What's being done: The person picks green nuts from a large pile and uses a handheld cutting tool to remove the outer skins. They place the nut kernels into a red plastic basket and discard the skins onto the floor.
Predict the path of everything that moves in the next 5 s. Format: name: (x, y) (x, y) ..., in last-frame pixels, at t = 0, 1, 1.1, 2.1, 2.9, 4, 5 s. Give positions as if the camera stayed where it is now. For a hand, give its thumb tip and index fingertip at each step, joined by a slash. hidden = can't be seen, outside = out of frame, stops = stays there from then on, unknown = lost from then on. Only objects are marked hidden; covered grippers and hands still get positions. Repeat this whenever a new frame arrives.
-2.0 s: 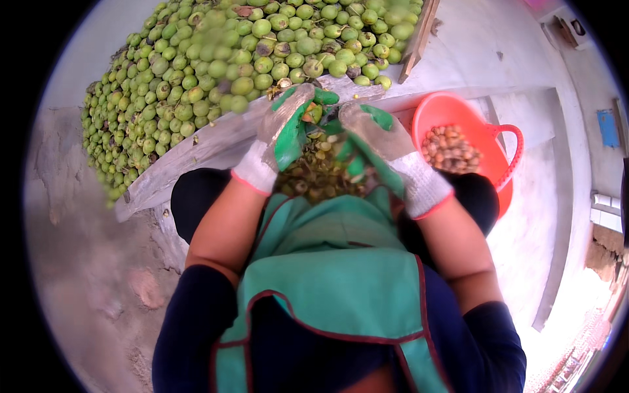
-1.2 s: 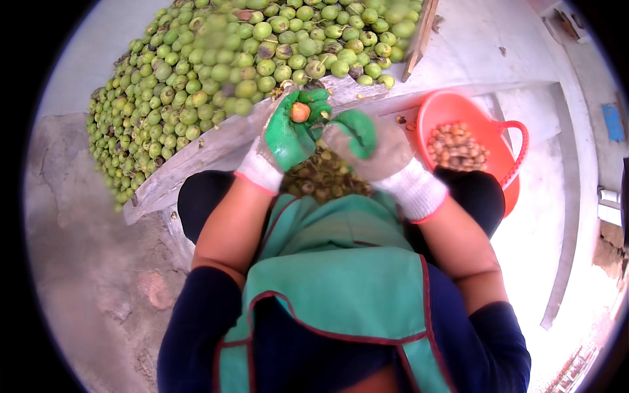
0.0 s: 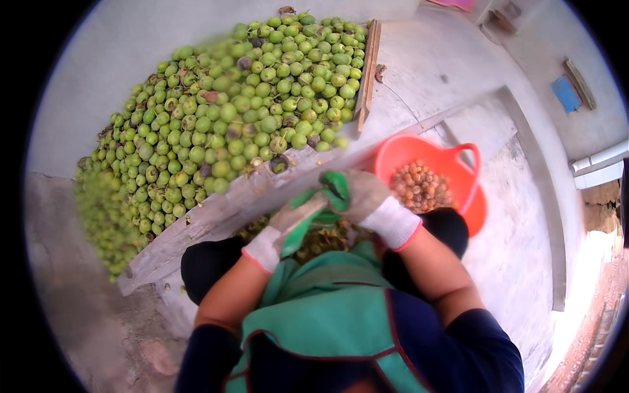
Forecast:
dark curved knife: (330, 190) (302, 147) (302, 146) (297, 136) (306, 133) (324, 134) (368, 114)
left hand: (324, 199)/(329, 191) (285, 148)/(285, 149) (284, 148)/(285, 149) (279, 159)/(269, 144) (245, 165)/(237, 166) (191, 64)/(185, 47) (287, 95)/(295, 82)
right hand: (325, 197)/(328, 183) (291, 156)/(294, 143) (290, 156)/(295, 143) (303, 144)/(299, 142) (299, 140)/(304, 136) (321, 151)/(325, 132) (353, 136)/(360, 112)

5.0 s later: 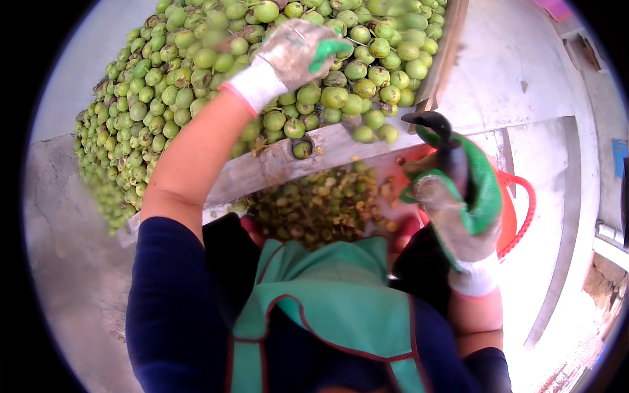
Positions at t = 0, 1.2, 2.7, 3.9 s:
dark curved knife: (449, 149) (479, 144) (435, 61) (442, 69)
left hand: (326, 52)/(342, 36) (312, 43)/(313, 21) (174, 132)/(173, 123) (147, 134)/(148, 125)
right hand: (415, 181)/(437, 135) (445, 168)/(466, 128) (423, 78)/(422, 65) (434, 82)/(429, 75)

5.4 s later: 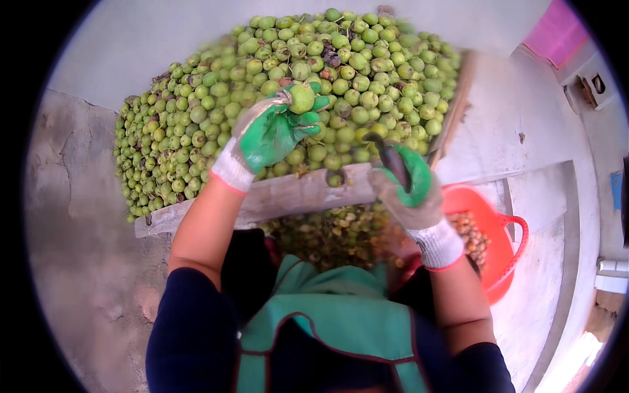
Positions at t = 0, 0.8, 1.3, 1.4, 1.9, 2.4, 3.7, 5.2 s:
dark curved knife: (391, 159) (358, 200) (353, 199) (357, 190) (368, 194) (367, 191) (332, 203) (366, 189)
green-husked nut: (301, 98) (318, 174) (319, 177) (320, 179) (321, 169) (329, 167) (320, 172) (325, 165)
left hand: (282, 97)/(310, 84) (336, 193)/(332, 162) (336, 190)/(335, 166) (338, 187)/(335, 163) (305, 154)/(336, 154) (313, 154)/(340, 146) (310, 153)/(342, 153) (320, 150)/(353, 152)
right hand: (372, 177)/(391, 149) (344, 219)/(356, 190) (339, 217)/(347, 194) (341, 208)/(347, 187) (354, 212)/(362, 188) (354, 205)/(355, 188) (332, 217)/(344, 200) (346, 200)/(357, 176)

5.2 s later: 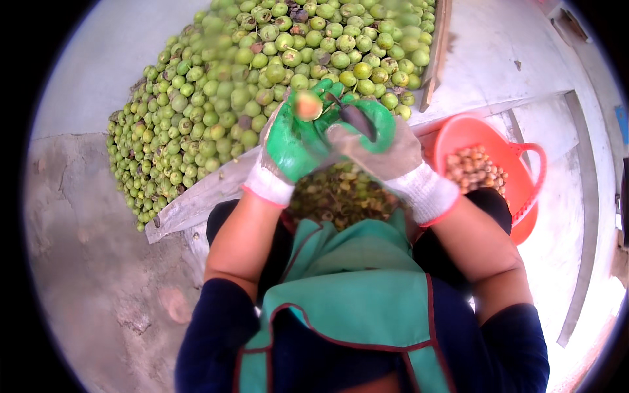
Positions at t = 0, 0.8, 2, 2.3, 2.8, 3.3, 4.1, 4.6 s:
dark curved knife: (354, 117) (382, 98) (394, 93) (361, 113) (434, 91) (446, 104) (430, 111) (423, 113)
green-husked nut: (308, 106) (339, 122) (339, 110) hidden hidden hidden hidden hidden
left hand: (298, 91)/(335, 88) (316, 111)/(348, 112) (316, 100)/(345, 104) (328, 112)/(341, 119) (360, 133)/(367, 120) (323, 68)/(308, 53) (291, 31)/(287, 27) (299, 38)/(287, 24)
right hand: (331, 130)/(343, 108) (355, 103)/(357, 84) (356, 104)/(370, 87) (335, 127)/(346, 102) (414, 94)/(409, 87) (432, 104)/(439, 95) (419, 113)/(420, 96) (407, 113)/(408, 93)

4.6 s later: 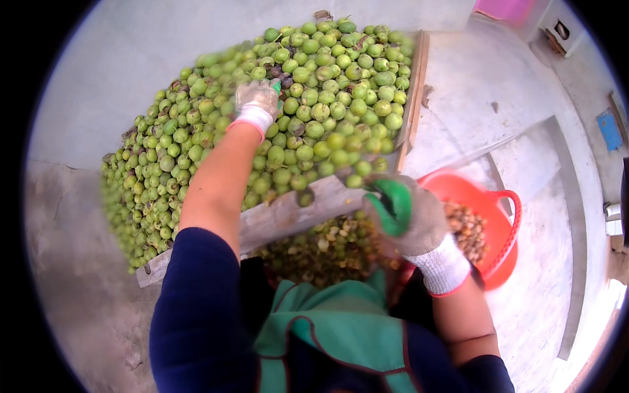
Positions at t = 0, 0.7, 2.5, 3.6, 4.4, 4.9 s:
dark curved knife: (385, 201) (391, 172) (302, 227) (309, 226) (321, 210) (327, 207)
green-husked nut with brown patch: hidden (292, 107) (293, 205) (295, 216) (308, 195) (299, 199)
left hand: (278, 104)/(267, 88) (281, 110)/(286, 87) (302, 215)/(296, 193) (292, 202)/(306, 197) (285, 186)/(304, 180) (307, 229)/(307, 197)
right hand: (370, 203)/(373, 181) (365, 177)/(366, 163) (290, 237)/(303, 224) (300, 239)/(314, 227) (300, 225)/(313, 186) (307, 233)/(315, 201)

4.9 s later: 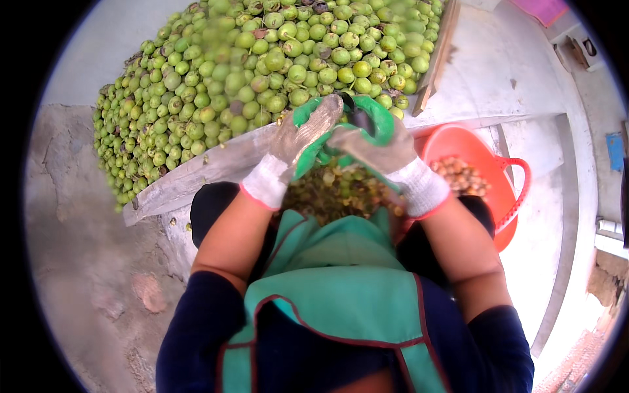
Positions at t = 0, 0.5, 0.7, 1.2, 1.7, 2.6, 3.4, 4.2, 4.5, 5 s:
dark curved knife: (358, 116) (380, 105) (365, 120) (342, 144) (364, 133) (321, 144) (343, 135) (364, 111) (357, 112) (369, 147)
green-husked nut with brown patch: (324, 108) (314, 107) (309, 103) (322, 116) (307, 108) (317, 112) (308, 126) (346, 114) (335, 112) (343, 118)
left hand: (325, 146)/(337, 104) (289, 87)/(330, 89) (282, 82)/(321, 84) (322, 108)/(324, 106) (295, 81)/(332, 89) (309, 88)/(339, 92) (311, 105)/(336, 106) (322, 91)/(353, 94) (328, 123)/(342, 107) (352, 133)/(356, 85)
right hand: (334, 138)/(343, 111) (354, 115)/(375, 105) (351, 135)/(362, 113) (333, 157)/(358, 150) (348, 142)/(357, 132) (311, 159)/(326, 147) (328, 144)/(331, 146) (334, 132)/(343, 100) (333, 129)/(347, 95) (363, 117)/(355, 124)

